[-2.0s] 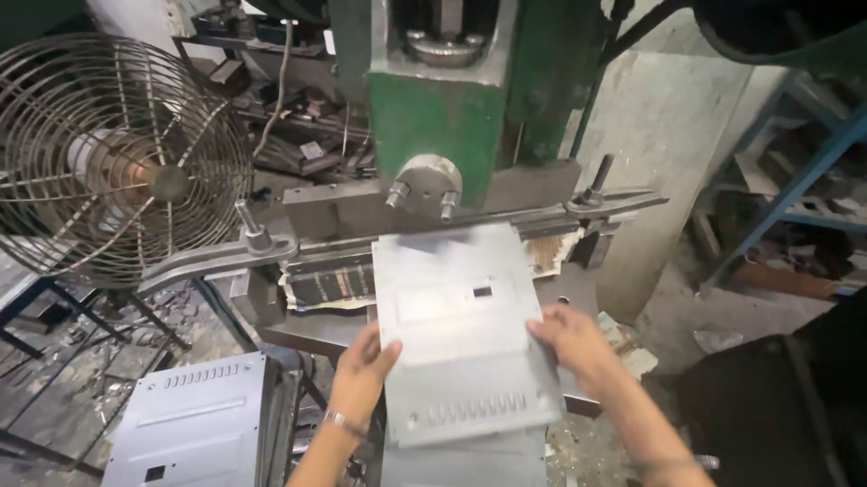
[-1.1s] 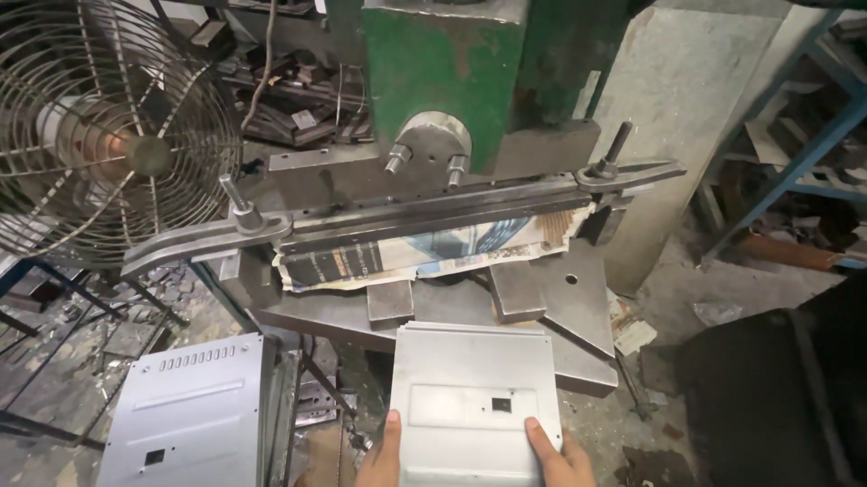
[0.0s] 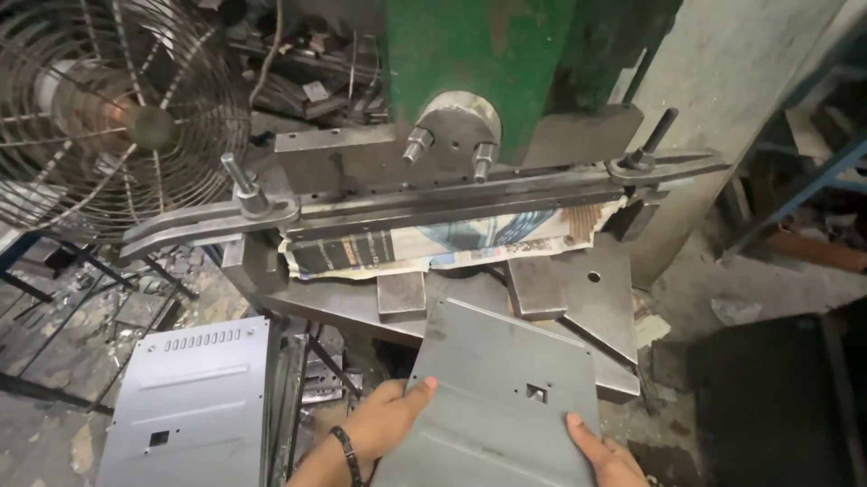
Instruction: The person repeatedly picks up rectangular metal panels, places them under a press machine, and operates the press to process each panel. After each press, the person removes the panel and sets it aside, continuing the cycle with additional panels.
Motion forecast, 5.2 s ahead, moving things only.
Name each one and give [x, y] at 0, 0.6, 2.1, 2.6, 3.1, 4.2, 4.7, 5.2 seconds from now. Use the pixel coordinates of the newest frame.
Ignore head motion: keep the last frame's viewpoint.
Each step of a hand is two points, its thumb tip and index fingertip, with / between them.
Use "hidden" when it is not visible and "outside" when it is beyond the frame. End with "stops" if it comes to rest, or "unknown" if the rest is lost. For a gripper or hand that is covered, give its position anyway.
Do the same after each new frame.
grey vented metal panel: [499, 410] [497, 430] [495, 442] stops
grey vented metal panel: [190, 410] [190, 410] [210, 406] [244, 403] [281, 400] [507, 300] [496, 311] [416, 388]
left hand: [431, 381]/[429, 403] [422, 421]/[424, 413] [159, 340]/[150, 359] unknown
right hand: [573, 416]/[563, 424] [553, 420]/[551, 417] unknown

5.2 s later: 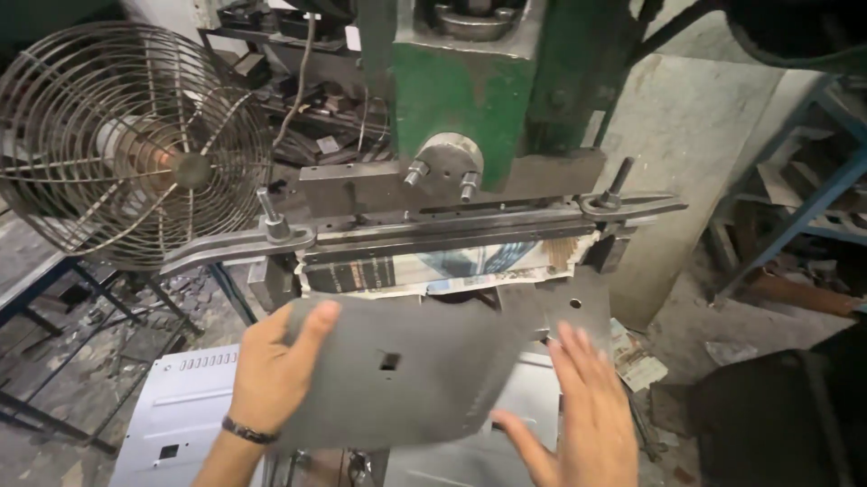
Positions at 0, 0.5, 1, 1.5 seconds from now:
grey vented metal panel: [404, 372] [482, 323] [482, 311] [481, 316]
left hand: [334, 318]/[337, 325] [403, 328]/[396, 326] [407, 320]/[414, 329] [409, 327]/[413, 331]
right hand: [503, 400]/[557, 351] [542, 312]/[535, 319] [531, 291]/[526, 302] [533, 292]/[527, 299]

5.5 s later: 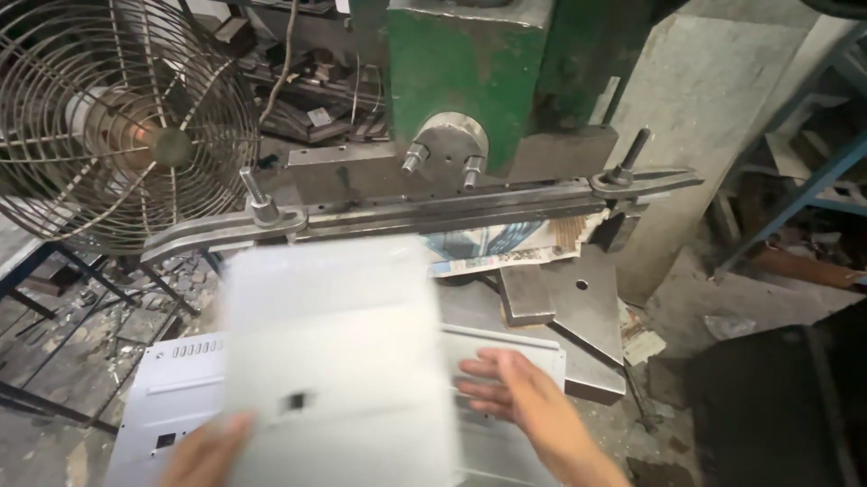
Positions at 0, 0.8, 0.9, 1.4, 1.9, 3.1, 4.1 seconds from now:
grey vented metal panel: hidden [486, 297] [488, 297] [485, 300] [405, 340] [485, 296] [485, 290]
right hand: [507, 358]/[489, 353] [546, 274]/[542, 283] [546, 274]/[542, 283] [551, 276]/[544, 279] [506, 378]/[588, 320] [540, 279]/[537, 289] [539, 275]/[539, 283]

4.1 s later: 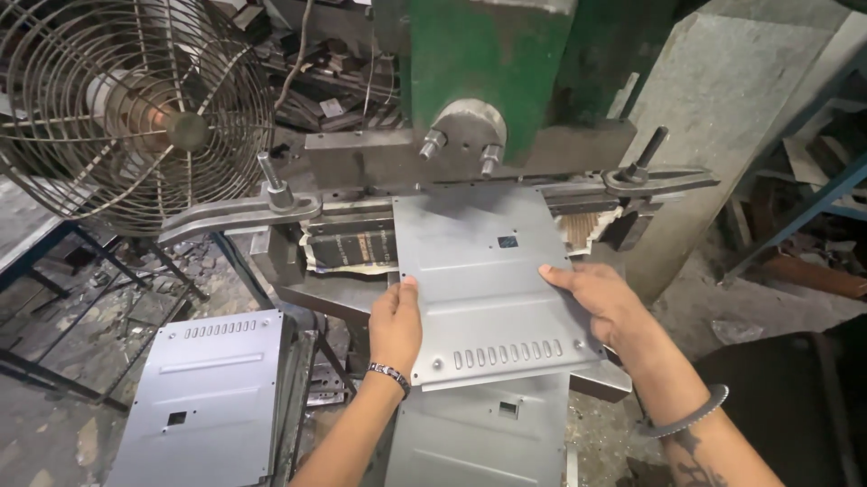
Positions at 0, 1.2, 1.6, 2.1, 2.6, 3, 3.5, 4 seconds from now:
grey vented metal panel: [490, 283] [483, 317] [462, 429] [471, 437] stops
grey vented metal panel: [205, 395] [205, 395] [207, 396] [225, 394] [242, 393] [373, 391] [476, 295] [482, 289]
left hand: [408, 280]/[417, 300] [410, 326]/[400, 305] [167, 328]/[133, 331] unknown
right hand: [544, 270]/[543, 278] [548, 324]/[564, 324] outside/[499, 415] [485, 471]/[510, 413] [500, 393]/[481, 382] [543, 312]/[494, 336] [534, 249]/[539, 257] [535, 244]/[538, 253]

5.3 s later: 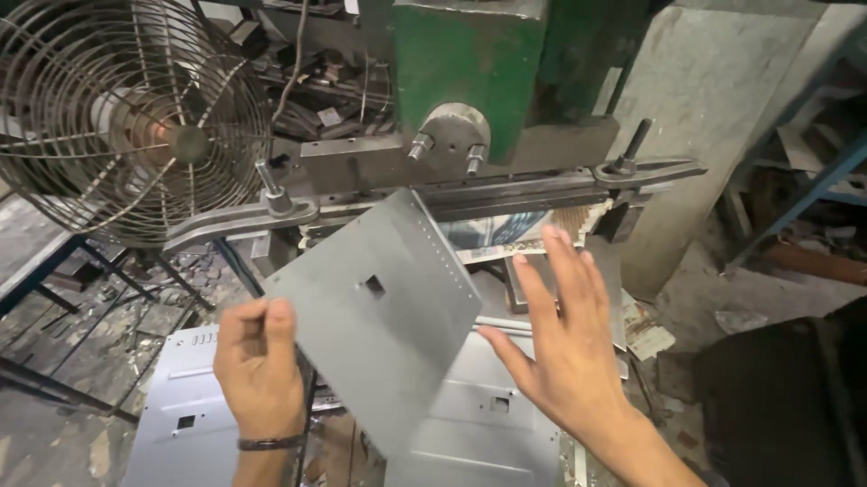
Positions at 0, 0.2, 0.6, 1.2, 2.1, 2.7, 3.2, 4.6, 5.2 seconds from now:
grey vented metal panel: [379, 311] [385, 308] [409, 353] [465, 313] [488, 278] [483, 300] [472, 407] [476, 419] [476, 419]
grey vented metal panel: [194, 403] [194, 403] [194, 403] [194, 403] [194, 403] [194, 403] [194, 403] [159, 427] [460, 285]
left hand: [285, 309]/[281, 310] [295, 302]/[281, 303] [320, 389]/[314, 381] [392, 304]/[407, 298] [416, 262]/[425, 263] [407, 312]/[406, 295] [416, 395]/[398, 381] outside/[70, 467] [417, 273]/[429, 283]
right hand: [487, 329]/[527, 255] [489, 344]/[529, 263] [488, 380]/[495, 301] [529, 293]/[525, 292] [540, 259]/[540, 266] [557, 310]/[559, 312] [514, 420]/[550, 399] [544, 441]/[532, 444] [551, 265]/[542, 275]

